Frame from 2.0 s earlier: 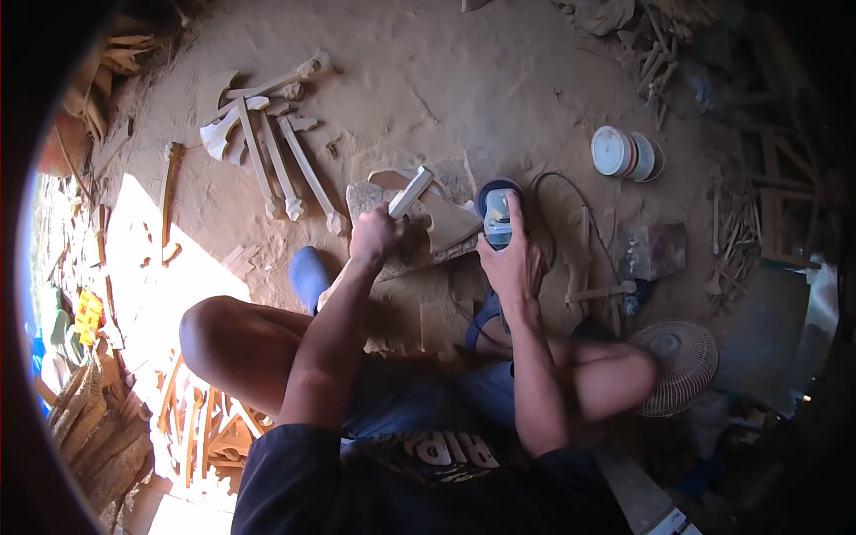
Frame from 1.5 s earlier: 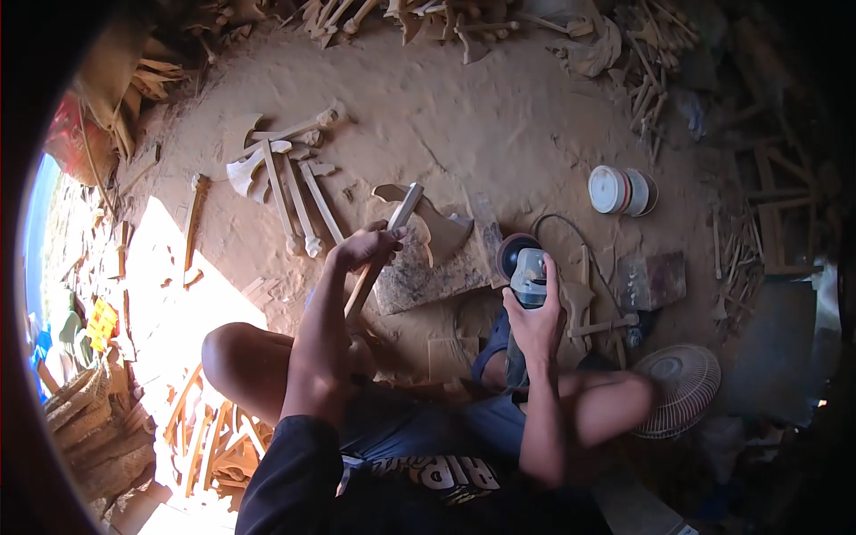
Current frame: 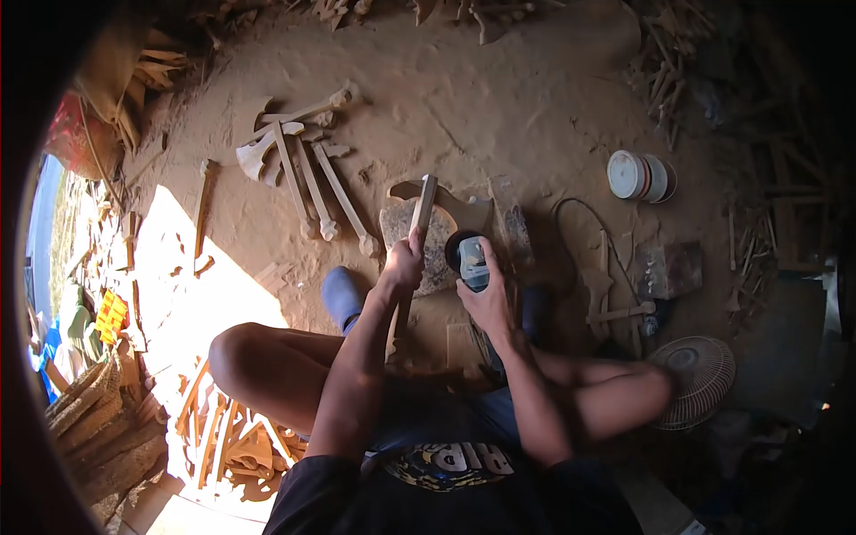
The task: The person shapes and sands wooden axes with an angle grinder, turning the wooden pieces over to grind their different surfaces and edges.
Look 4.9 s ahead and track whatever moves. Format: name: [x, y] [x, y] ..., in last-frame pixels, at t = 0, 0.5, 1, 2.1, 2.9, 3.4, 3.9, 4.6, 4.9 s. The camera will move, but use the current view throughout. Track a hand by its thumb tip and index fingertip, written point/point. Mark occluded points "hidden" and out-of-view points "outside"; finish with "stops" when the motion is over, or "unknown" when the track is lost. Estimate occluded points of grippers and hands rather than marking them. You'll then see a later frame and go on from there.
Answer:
angle grinder: [476, 277] [505, 274] [466, 238] [487, 259] [466, 245] [486, 268] [641, 285] [562, 280] [533, 279]
wooden axe: [419, 229] [418, 230] [418, 228] [420, 226] [419, 225] [419, 225] [424, 212] [489, 229] [489, 226]
left hand: [420, 226]/[419, 256] [418, 227]/[422, 255] [418, 228]/[425, 254] [420, 230]/[425, 254] [420, 230]/[424, 259] [419, 229]/[424, 256] [395, 215]/[417, 206] [463, 251]/[443, 226] [464, 251]/[445, 227]
right hand: [466, 285]/[485, 242] [489, 273]/[518, 234] [451, 248]/[470, 202] [469, 263]/[495, 220] [452, 251]/[472, 208] [469, 272]/[497, 231] [634, 268]/[671, 237] [546, 284]/[574, 246] [521, 289]/[542, 250]

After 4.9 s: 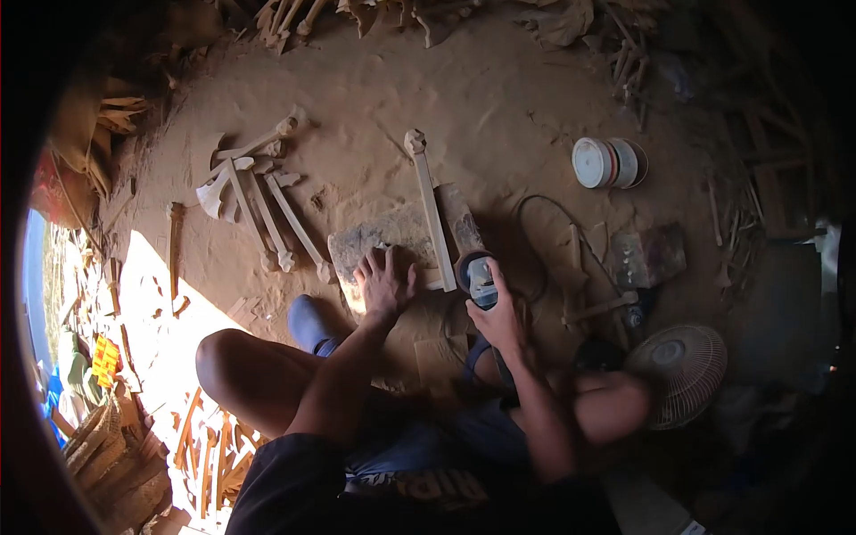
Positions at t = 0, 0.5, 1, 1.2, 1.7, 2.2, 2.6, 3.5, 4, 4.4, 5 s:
angle grinder: [484, 293] [483, 292] [481, 290] [479, 287] [496, 275] [512, 272] [499, 276] [457, 292] [451, 291] [464, 279] [470, 282]
wooden axe: [437, 241] [439, 242] [438, 244] [438, 243] [438, 244] [439, 243] [436, 242] [418, 245] stops
left hand: [413, 270]/[392, 247] [413, 270]/[391, 247] [414, 270]/[391, 247] [414, 269]/[391, 247] [413, 270]/[391, 247] [413, 269]/[384, 245] [395, 264]/[373, 250] [367, 250]/[356, 246] [368, 249]/[357, 247] [366, 251]/[354, 252] [363, 253]/[352, 254]
right hand: [473, 304]/[491, 261] [472, 300]/[491, 256] [470, 299]/[487, 253] [468, 296]/[485, 250] [483, 277]/[506, 238] [497, 273]/[523, 237] [481, 282]/[507, 240] [446, 304]/[459, 257] [447, 304]/[450, 256] [455, 286]/[467, 241] [462, 294]/[477, 251]

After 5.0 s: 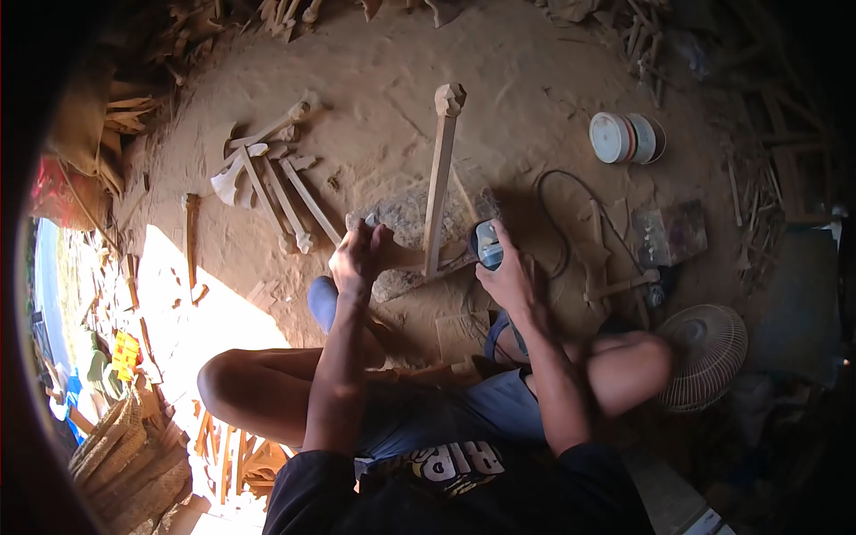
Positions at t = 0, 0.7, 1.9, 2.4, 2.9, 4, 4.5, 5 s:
angle grinder: [491, 255] [509, 267] [483, 284] [501, 244] [514, 268] [589, 256] [542, 236] [436, 234]
wooden axe: [435, 221] [426, 223] [429, 230] [428, 230] [428, 230] [300, 158] [416, 259] [415, 255]
left hand: [381, 229]/[371, 230] [427, 264]/[422, 245] [411, 271]/[413, 264] [410, 274]/[412, 267] [411, 273]/[412, 266] [246, 145]/[249, 168] [391, 229]/[386, 217] [391, 250]/[390, 225]
right hand: [483, 268]/[497, 224] [495, 273]/[517, 224] [471, 290]/[482, 244] [483, 245]/[501, 200] [487, 257]/[498, 219] [590, 229]/[633, 191] [526, 221]/[570, 175] [426, 247]/[430, 197]

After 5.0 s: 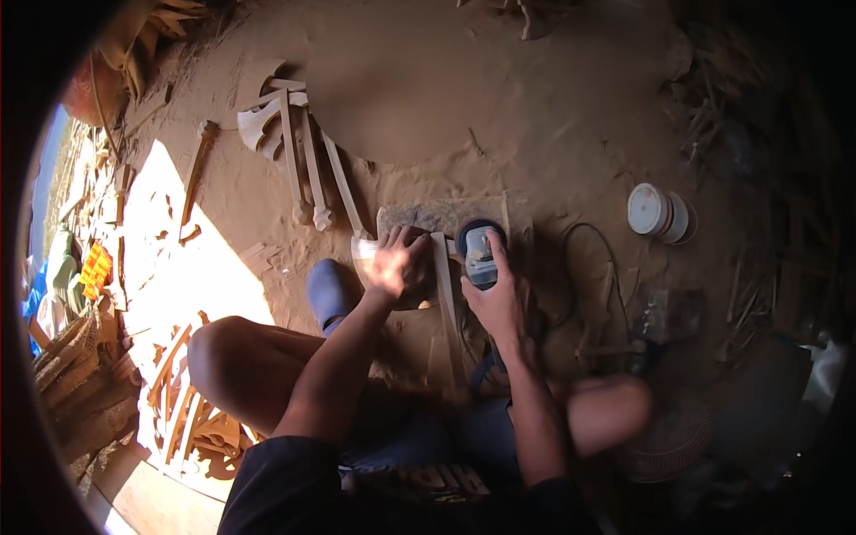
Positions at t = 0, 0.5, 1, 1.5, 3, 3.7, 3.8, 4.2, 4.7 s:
angle grinder: [483, 272] [472, 274] [501, 292] [468, 271] [518, 302] [513, 301] [510, 301] [517, 310] [539, 341]
wooden axe: [444, 277] [443, 275] [442, 276] [442, 275] [460, 279] [461, 289] stops
left hand: [420, 263]/[428, 237] [421, 271]/[425, 236] [422, 269]/[425, 237] [423, 270]/[423, 237] [446, 257]/[448, 239] [452, 265]/[450, 253] stops
right hand: [467, 280]/[490, 231] [460, 279]/[481, 233] [485, 293]/[518, 254] [457, 275]/[480, 228] [500, 306]/[539, 253] [494, 305]/[530, 254] [492, 305]/[528, 254] [499, 309]/[530, 267] [525, 330]/[552, 295]

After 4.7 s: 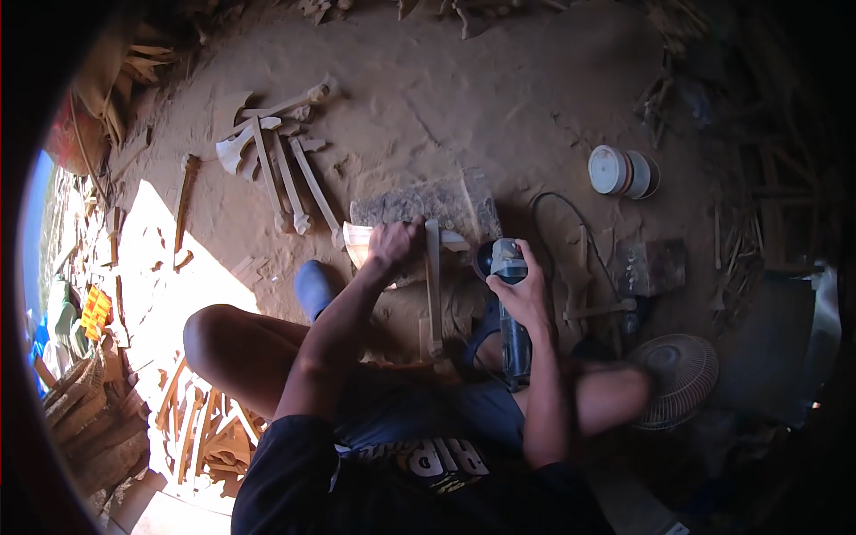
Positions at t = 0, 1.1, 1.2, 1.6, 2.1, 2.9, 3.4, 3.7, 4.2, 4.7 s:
angle grinder: [510, 288] [451, 270] [448, 268] [442, 265] [457, 270] [480, 271] [490, 285] [506, 294] [648, 286] [639, 283]
wooden axe: [433, 259] [423, 267] [423, 267] [422, 267] [422, 268] [423, 268] [420, 267] [420, 265] [429, 259] [406, 245]
left hand: [418, 235]/[417, 225] [396, 243]/[388, 237] [396, 246]/[390, 233] [393, 243]/[392, 238] [403, 245]/[396, 241] [404, 246]/[397, 245] [401, 248]/[396, 244] [402, 248]/[397, 236] [457, 317]/[437, 304] [368, 228]/[375, 218]
right hand: [493, 278]/[513, 243] [442, 277]/[454, 227] [439, 277]/[451, 226] [432, 275]/[443, 226] [446, 283]/[463, 235] [467, 280]/[488, 237] [470, 268]/[484, 238] [490, 279]/[507, 245] [692, 254]/[660, 239] [678, 261]/[651, 240]

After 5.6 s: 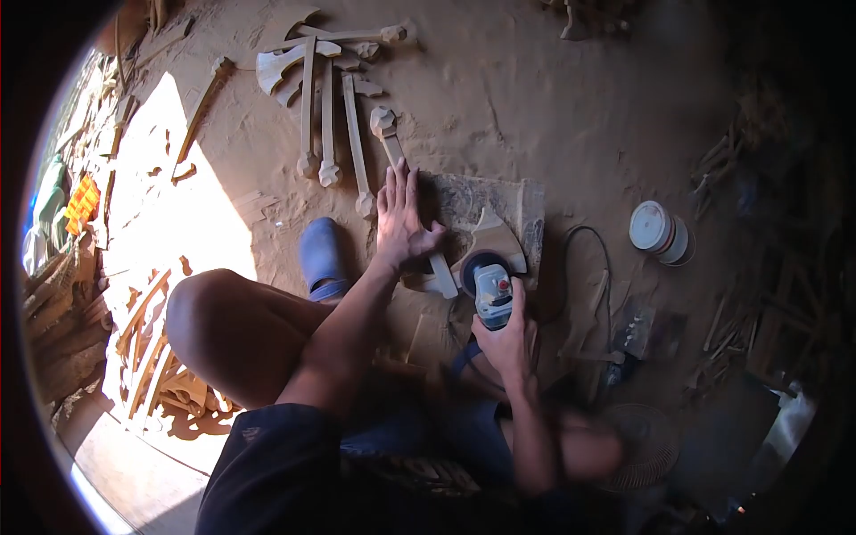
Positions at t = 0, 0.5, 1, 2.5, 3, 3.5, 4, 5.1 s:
angle grinder: [494, 305] [487, 305] [513, 296] [530, 293] [502, 276] [509, 258] [505, 249] [617, 336]
wooden axe: [438, 254] [434, 257] [436, 259] [437, 260] [437, 260] [437, 259] [438, 256] [492, 264]
right hand: [480, 315]/[518, 273] [474, 317]/[509, 276] [500, 305]/[540, 272] [513, 299]/[558, 274] [487, 286]/[533, 249] [495, 269]/[538, 235] [490, 259]/[536, 227] [615, 318]/[657, 323]

